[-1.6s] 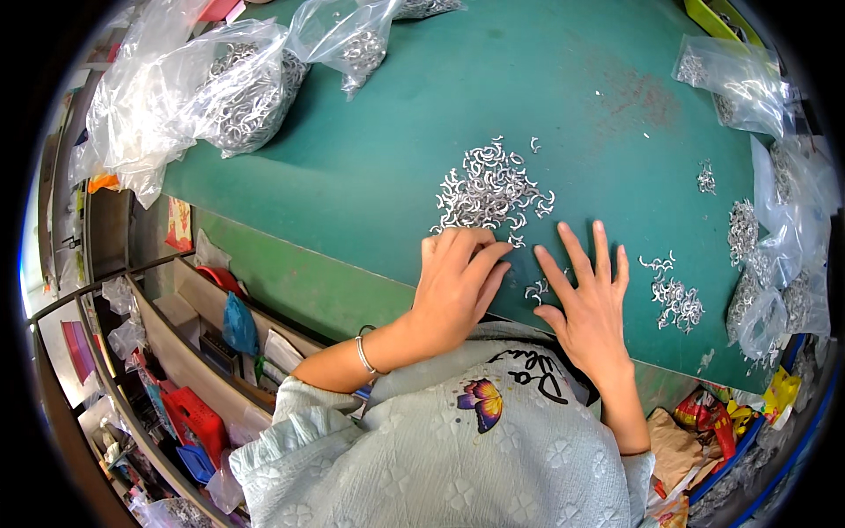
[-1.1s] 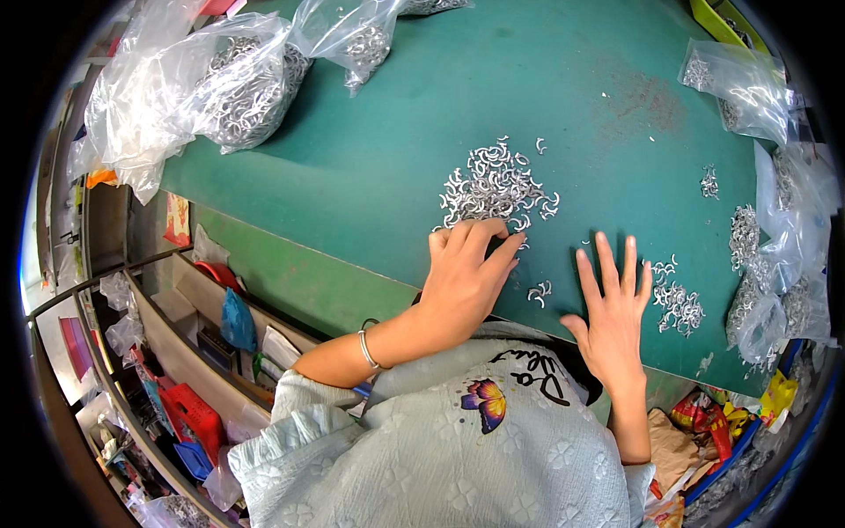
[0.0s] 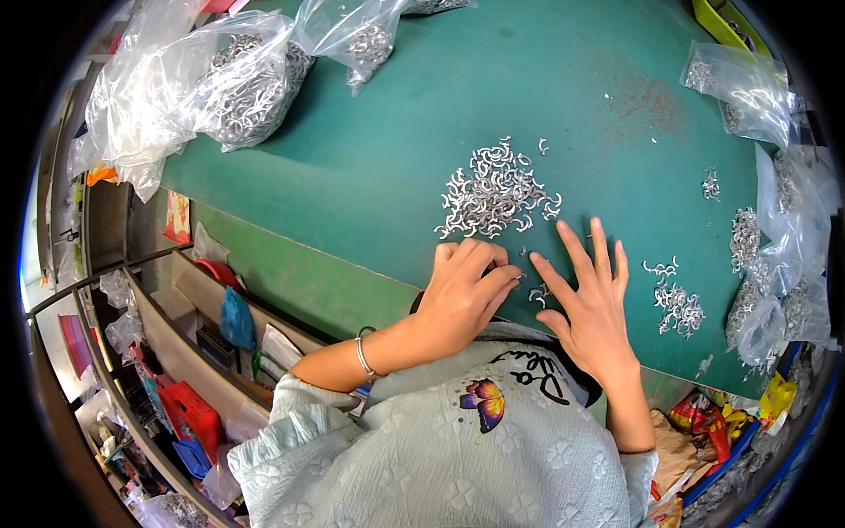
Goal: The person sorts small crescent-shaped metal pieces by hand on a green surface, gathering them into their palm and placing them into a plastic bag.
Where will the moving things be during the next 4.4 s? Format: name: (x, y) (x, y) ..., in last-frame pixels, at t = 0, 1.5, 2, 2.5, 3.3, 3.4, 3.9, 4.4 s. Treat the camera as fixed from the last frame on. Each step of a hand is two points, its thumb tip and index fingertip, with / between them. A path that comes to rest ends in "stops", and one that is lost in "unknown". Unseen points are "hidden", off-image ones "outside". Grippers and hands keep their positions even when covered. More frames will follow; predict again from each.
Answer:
left hand: (508, 288)/(517, 274) (510, 289)/(531, 269) (513, 258)/(537, 224) (502, 251)/(517, 218) (501, 275)/(518, 256) (505, 283)/(524, 262) (504, 287)/(519, 270) (505, 292)/(528, 267)
right hand: (536, 316)/(533, 262) (563, 299)/(570, 237) (550, 310)/(556, 250) (545, 335)/(549, 269) (539, 320)/(541, 264) (536, 325)/(538, 269) (556, 298)/(552, 250) (572, 299)/(573, 248)

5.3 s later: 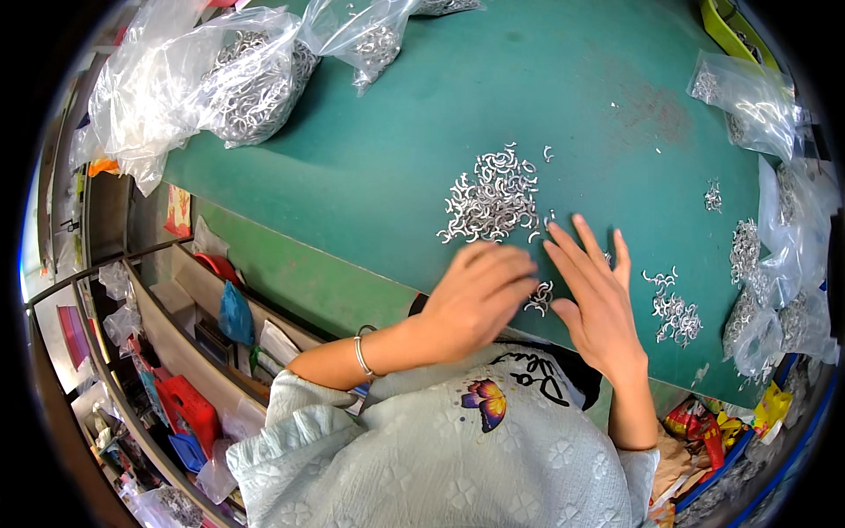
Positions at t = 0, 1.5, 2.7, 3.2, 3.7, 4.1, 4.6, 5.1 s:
left hand: (517, 301)/(534, 285) (495, 289)/(522, 265) (494, 275)/(519, 258) (482, 280)/(513, 258) (489, 293)/(523, 273) (509, 300)/(544, 279) (505, 292)/(529, 266) (496, 273)/(518, 247)
right hand: (544, 304)/(549, 244) (536, 315)/(539, 257) (568, 302)/(568, 257) (567, 318)/(568, 277) (560, 298)/(563, 257) (560, 307)/(563, 264) (562, 274)/(561, 240) (556, 294)/(552, 255)

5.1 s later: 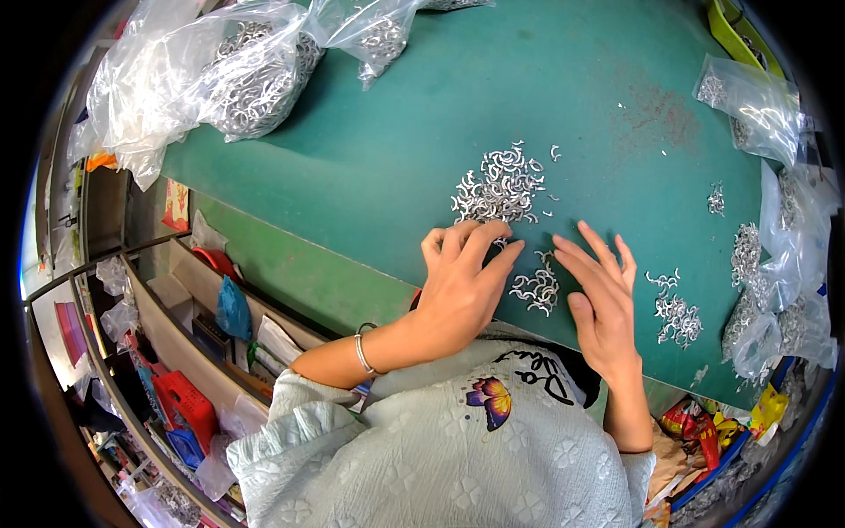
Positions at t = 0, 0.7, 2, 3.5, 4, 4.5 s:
left hand: (499, 272)/(521, 246) (492, 271)/(516, 250) (478, 269)/(503, 259) (533, 236)/(543, 225) (557, 287)/(576, 277) (555, 266)/(586, 250)
right hand: (558, 294)/(555, 255) (551, 324)/(551, 275) (667, 292)/(676, 294) (672, 312)/(676, 303) (588, 302)/(592, 285) (716, 357)/(718, 352)

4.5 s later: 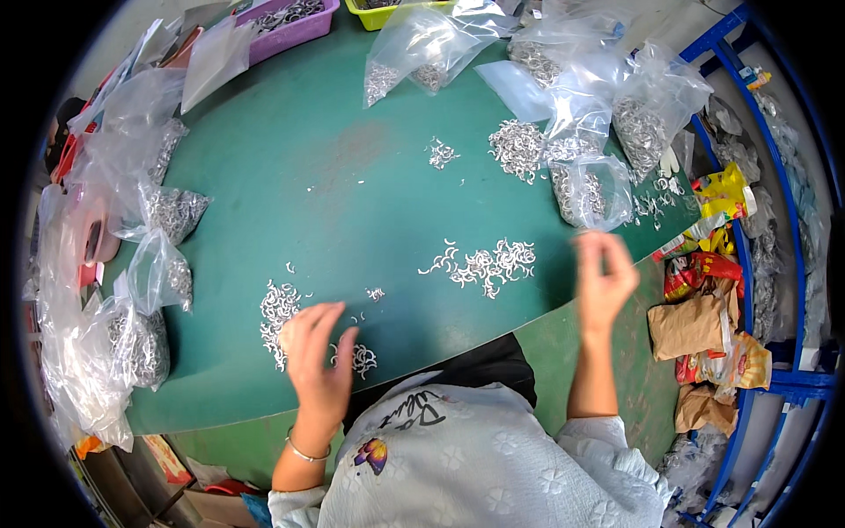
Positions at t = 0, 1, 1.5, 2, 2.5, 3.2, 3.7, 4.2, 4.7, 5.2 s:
small bunch of crescent metal pieces: (358, 358) (358, 358) (358, 358) (358, 358) (349, 358) (381, 394) (416, 389) (492, 347) (479, 356) (466, 361)
medium pile of crescent metal pieces: (490, 265) (490, 265) (490, 265) (490, 265) (490, 265) (490, 265) (490, 265) (484, 271) (467, 277) (468, 260)
left hand: (350, 329)/(344, 306) (330, 295)/(323, 288) (362, 324)/(359, 308) (356, 349)/(350, 335) (402, 408)/(421, 409) (392, 367)/(411, 364) (421, 365)/(445, 366) (487, 311)/(521, 318) (482, 311)/(516, 316) (470, 320)/(504, 322)
right hand: (580, 243)/(577, 238) (400, 284)/(391, 274) (401, 296)/(385, 275) (415, 347)/(386, 314) (382, 371)/(345, 337) (415, 416)/(389, 406) (531, 256)/(532, 229) (512, 295)/(505, 259) (503, 371)/(487, 344) (489, 385)/(473, 361)

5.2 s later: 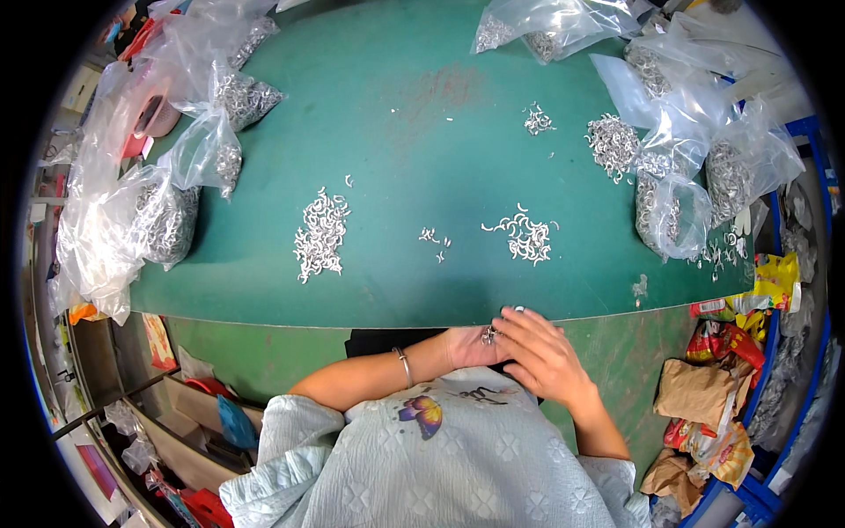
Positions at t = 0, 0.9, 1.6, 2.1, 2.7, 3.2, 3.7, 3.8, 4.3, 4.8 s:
small bunch of crescent metal pieces: (490, 337) (504, 335) (503, 337) (507, 337) (502, 335) (521, 357) (668, 216) (671, 218) hidden hidden
medium pile of crescent metal pieces: (526, 236) (516, 250) (515, 240) (507, 254) (510, 335) (516, 356) (657, 212) (660, 214) hidden hidden
left hand: (507, 297)/(540, 311) (509, 297)/(542, 313) (496, 295)/(532, 315) (510, 301)/(548, 324) (505, 300)/(538, 321) (550, 332)/(562, 347) (674, 190)/(674, 187) (681, 190)/(677, 186) (694, 189)/(679, 185) (679, 191)/(667, 178)
right hand: (505, 368)/(498, 338) (532, 312)/(535, 272) (512, 340)/(509, 307) (501, 288)/(485, 256) (517, 373)/(513, 353) (654, 286)/(656, 267) (640, 274)/(646, 259) (640, 274)/(645, 260) (639, 270)/(640, 261) (635, 269)/(639, 260)

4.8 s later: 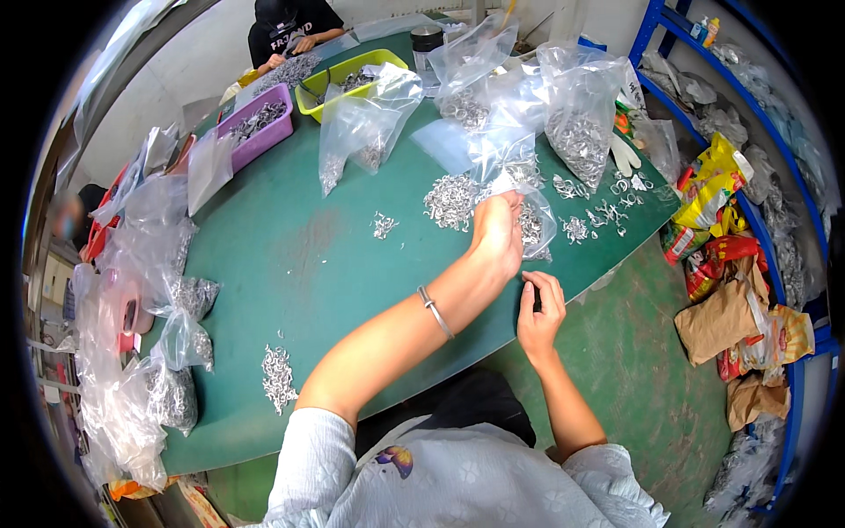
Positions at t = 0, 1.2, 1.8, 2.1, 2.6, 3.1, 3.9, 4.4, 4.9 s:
left hand: (515, 199)/(511, 192) (335, 425)/(333, 406) (285, 396)/(277, 377) (315, 410)/(305, 393) (320, 408)/(313, 387) (340, 413)/(330, 393) (334, 411)/(320, 396) (327, 403)/(316, 390) (318, 408)/(308, 397)
right hand: (527, 284)/(525, 275) (360, 365)/(336, 348) (345, 406)/(316, 381) (360, 405)/(330, 378) (366, 402)/(336, 370) (384, 412)/(355, 381) (378, 412)/(347, 391) (365, 398)/(341, 384) (358, 412)/(336, 393)

